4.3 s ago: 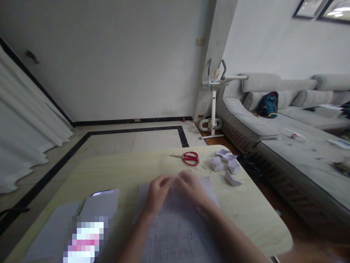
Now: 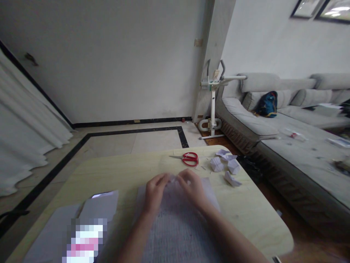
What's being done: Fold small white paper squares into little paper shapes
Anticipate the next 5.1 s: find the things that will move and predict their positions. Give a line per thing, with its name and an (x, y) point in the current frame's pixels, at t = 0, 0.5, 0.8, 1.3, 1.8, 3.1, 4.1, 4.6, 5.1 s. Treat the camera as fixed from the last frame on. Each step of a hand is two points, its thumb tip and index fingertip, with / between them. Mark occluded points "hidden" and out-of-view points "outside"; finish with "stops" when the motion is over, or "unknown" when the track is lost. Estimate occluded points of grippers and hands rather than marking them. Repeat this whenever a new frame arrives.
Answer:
left hand: (170, 175)/(172, 177) (165, 172)/(166, 173) (166, 173)/(168, 174) (170, 175)/(172, 175) (173, 178)/(173, 184) (170, 176)/(170, 182) (172, 177)/(172, 182) (172, 177)/(173, 183) (172, 179)/(169, 189)

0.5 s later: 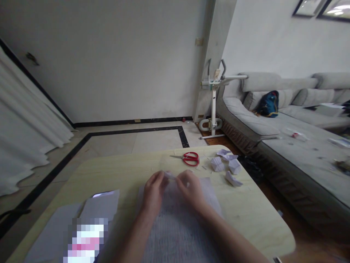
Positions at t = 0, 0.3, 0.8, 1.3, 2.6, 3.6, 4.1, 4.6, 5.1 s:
small white paper square: (170, 176) (171, 177) (173, 177) (174, 179) (176, 177) (176, 178) (174, 179) (174, 180) (174, 182)
left hand: (165, 172)/(167, 173) (166, 173)/(168, 174) (170, 175)/(172, 175) (173, 178)/(174, 184) (170, 176)/(171, 182) (172, 177)/(172, 182) (173, 177)/(173, 183) (173, 179)/(170, 190) (174, 179)/(173, 189)

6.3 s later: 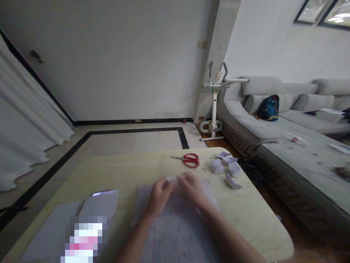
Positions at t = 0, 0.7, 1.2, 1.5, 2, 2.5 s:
left hand: (177, 181)/(177, 182) (176, 180)/(176, 183) (172, 176)/(172, 185) (171, 177)/(169, 188) stops

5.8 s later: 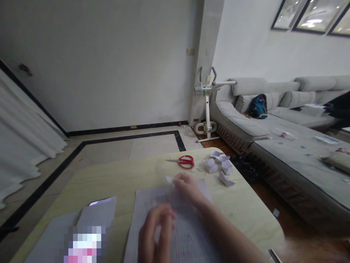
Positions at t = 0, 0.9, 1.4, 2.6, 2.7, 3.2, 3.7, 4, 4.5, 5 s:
small white paper square: (170, 180) (168, 186) (172, 182) (174, 178) (173, 178) stops
right hand: (174, 181)/(175, 184) (172, 181)/(170, 185) (172, 182)/(172, 176) (173, 181)/(173, 180) (173, 181)/(172, 181) (173, 183)/(173, 184) (174, 185)/(172, 186) (175, 183)/(175, 184) (175, 184)/(173, 180) (174, 185)/(171, 181)

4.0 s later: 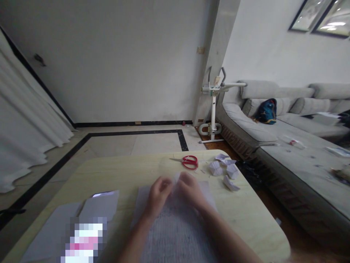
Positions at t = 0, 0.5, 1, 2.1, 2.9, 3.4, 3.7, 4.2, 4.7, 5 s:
right hand: (179, 182)/(178, 183) (178, 183)/(176, 180) (177, 184)/(174, 180) (174, 184)/(173, 183) (174, 185)/(172, 184) (176, 186)/(174, 183) (176, 186)/(173, 181) stops

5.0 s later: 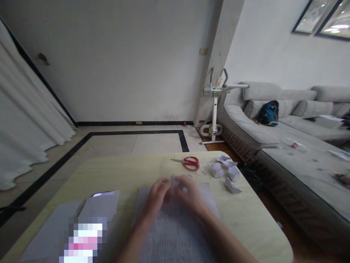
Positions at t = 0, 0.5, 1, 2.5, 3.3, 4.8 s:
left hand: (171, 182)/(171, 185) (174, 183)/(172, 185) (172, 182)/(172, 186) (172, 184)/(172, 189) (170, 184)/(168, 191) (171, 182)/(171, 182)
right hand: (179, 189)/(173, 181) (178, 190)/(171, 182) (177, 188)/(172, 181) (175, 187)/(171, 182) (176, 187)/(173, 184) (191, 179)/(187, 172)

